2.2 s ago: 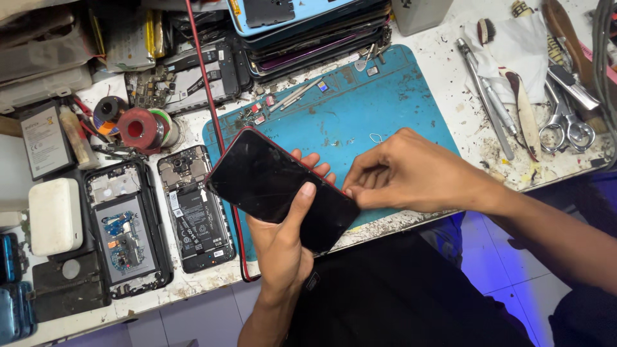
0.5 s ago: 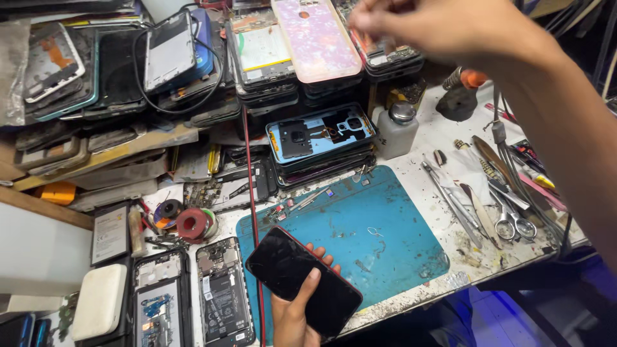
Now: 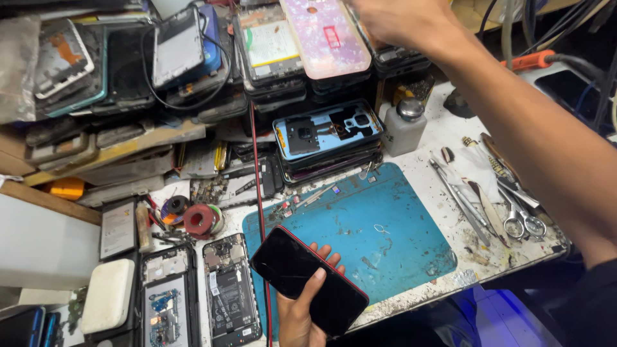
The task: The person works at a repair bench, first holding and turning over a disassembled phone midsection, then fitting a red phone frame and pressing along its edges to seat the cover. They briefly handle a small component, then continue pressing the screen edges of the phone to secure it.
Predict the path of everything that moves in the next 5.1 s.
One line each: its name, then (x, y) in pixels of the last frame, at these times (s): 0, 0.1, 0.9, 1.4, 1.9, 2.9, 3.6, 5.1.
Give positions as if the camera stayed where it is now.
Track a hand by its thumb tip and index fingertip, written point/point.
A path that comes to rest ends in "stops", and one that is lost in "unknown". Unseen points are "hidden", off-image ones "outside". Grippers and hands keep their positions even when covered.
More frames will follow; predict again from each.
red smartphone with black screen: (309, 280) (310, 282) (315, 311) (329, 295) (314, 313) (312, 308) (316, 309) (333, 302)
left hand: (322, 273)/(312, 250) (320, 275)/(309, 250) (285, 292)/(329, 256) (332, 288)/(319, 271) (348, 318)/(296, 270) (348, 305)/(295, 269) (350, 310)/(291, 265) (371, 306)/(317, 263)
right hand: (344, 12)/(356, 18) (353, 48)/(354, 51) outside outside/(380, 331) outside (384, 345)/(366, 330) outside/(368, 329) (363, 294)/(345, 270)

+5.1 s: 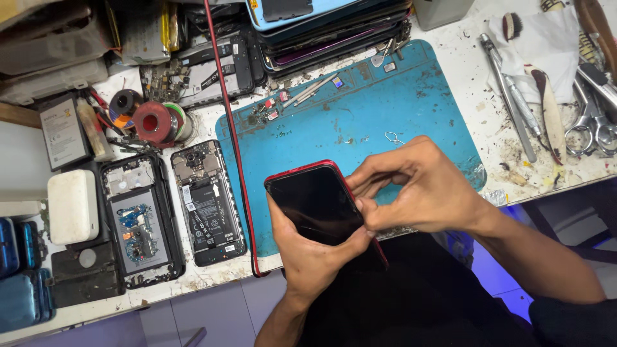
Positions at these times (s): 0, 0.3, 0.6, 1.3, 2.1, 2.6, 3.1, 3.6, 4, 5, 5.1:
red smartphone with black screen: (326, 220) (327, 220) (330, 221) (334, 224) (341, 221) (350, 241) (353, 242) (364, 214) (362, 208) (353, 200) (363, 209)
left hand: (370, 225)/(309, 177) (373, 224)/(316, 177) (376, 227)/(320, 176) (381, 236)/(320, 182) (372, 245)/(319, 188) (380, 266)/(363, 183) (372, 235)/(373, 172) (371, 192)/(373, 161) (368, 180)/(373, 158) (338, 163)/(356, 158) (345, 178)/(366, 168)
right hand: (362, 213)/(343, 185) (359, 202)/(328, 157) (356, 191)/(335, 158) (381, 194)/(380, 185) (402, 195)/(403, 157) (401, 211)/(394, 192) (391, 207)/(387, 194) (407, 267)/(402, 271) (406, 264)/(400, 262) (421, 249)/(406, 248) (426, 243)/(415, 234)

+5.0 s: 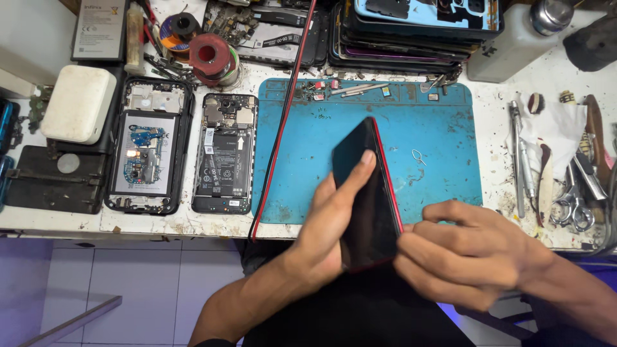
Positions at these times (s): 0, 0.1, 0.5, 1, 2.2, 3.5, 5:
red smartphone with black screen: (368, 198) (376, 208) (392, 195) (400, 205) (409, 191) (421, 195) (394, 213)
left hand: (365, 161)/(379, 163) (364, 177)/(383, 176) (371, 257)/(344, 204) (443, 229)/(454, 187) (444, 218)/(453, 166) (408, 231)/(454, 167) (356, 250)/(382, 201)
right hand: (420, 257)/(409, 253) (429, 252)/(426, 240) (456, 190)/(465, 186) (457, 205)/(471, 204) (453, 199)/(463, 193) (466, 211)/(478, 201) (460, 185)/(472, 171)

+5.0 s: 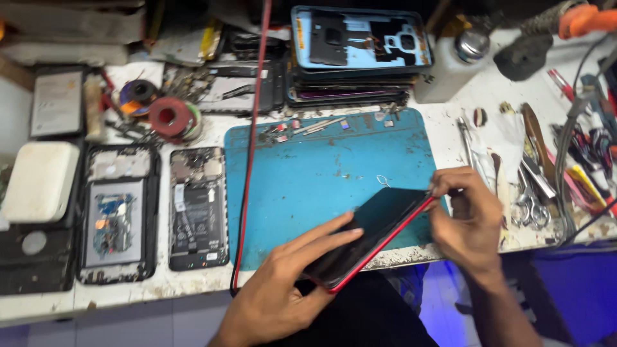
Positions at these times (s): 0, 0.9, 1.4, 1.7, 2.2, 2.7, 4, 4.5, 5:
red smartphone with black screen: (371, 237) (353, 265) (355, 266) (353, 261) (358, 262) (366, 261) (366, 273) (373, 276) (379, 276)
left hand: (340, 281)/(357, 230) (339, 277)/(336, 243) (343, 277)/(339, 244) (344, 276)/(339, 244) (344, 278)/(342, 243) (348, 280)/(345, 241) (369, 289)/(375, 234) (390, 277)/(402, 244) (390, 278)/(404, 245)
right hand: (429, 200)/(436, 187) (407, 229)/(415, 222) (413, 226)/(410, 223) (404, 231)/(408, 225) (400, 240)/(403, 233) (387, 252)/(392, 252) (386, 268)/(412, 268) (393, 268)/(420, 273) (389, 286)/(428, 288)

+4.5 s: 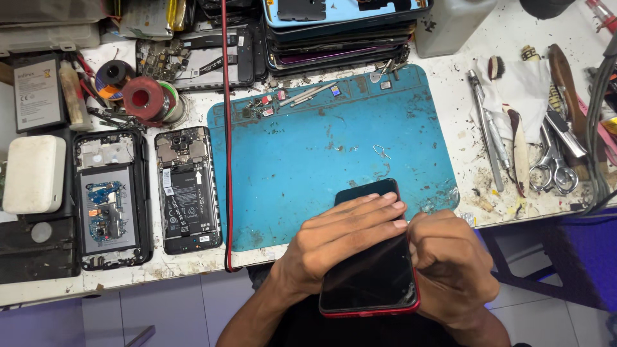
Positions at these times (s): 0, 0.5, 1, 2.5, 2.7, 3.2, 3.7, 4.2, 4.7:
red smartphone with black screen: (369, 253) (374, 253) (377, 253) (387, 271) (388, 272) (391, 268) (394, 258) (396, 248) (399, 246)
left hand: (387, 254)/(398, 220) (386, 255)/(401, 221) (390, 256)/(405, 223) (394, 270)/(414, 239) (397, 270)/(414, 239) (399, 262)/(415, 232) (408, 260)/(416, 218) (412, 257)/(417, 211) (416, 251)/(420, 209)
right hand: (392, 243)/(420, 249) (387, 263)/(426, 265) (393, 273)/(437, 290) (420, 265)/(466, 271) (425, 264)/(471, 272) (453, 260)/(475, 266) (461, 245)/(473, 246) (456, 252)/(467, 247) (457, 258)/(457, 257)

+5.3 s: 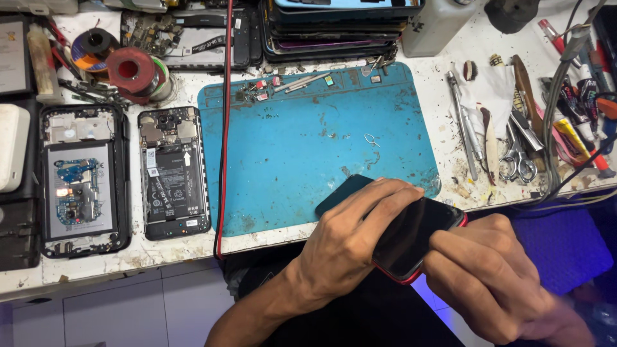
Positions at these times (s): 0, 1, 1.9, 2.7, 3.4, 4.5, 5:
red smartphone with black screen: (394, 227) (404, 210) (403, 201) (379, 193) (369, 199) (370, 225) (369, 223)
left hand: (410, 233)/(416, 188) (366, 233)/(411, 187) (355, 223)/(406, 175) (348, 235)/(372, 180) (344, 228)/(351, 198) (357, 244)/(361, 213) (357, 244)/(360, 213)
right hand: (428, 251)/(434, 246) (445, 213)/(467, 211) (449, 234)/(451, 217) (452, 154)/(454, 124) (422, 172)/(443, 147) (432, 195)/(426, 193) (421, 204)/(420, 199)

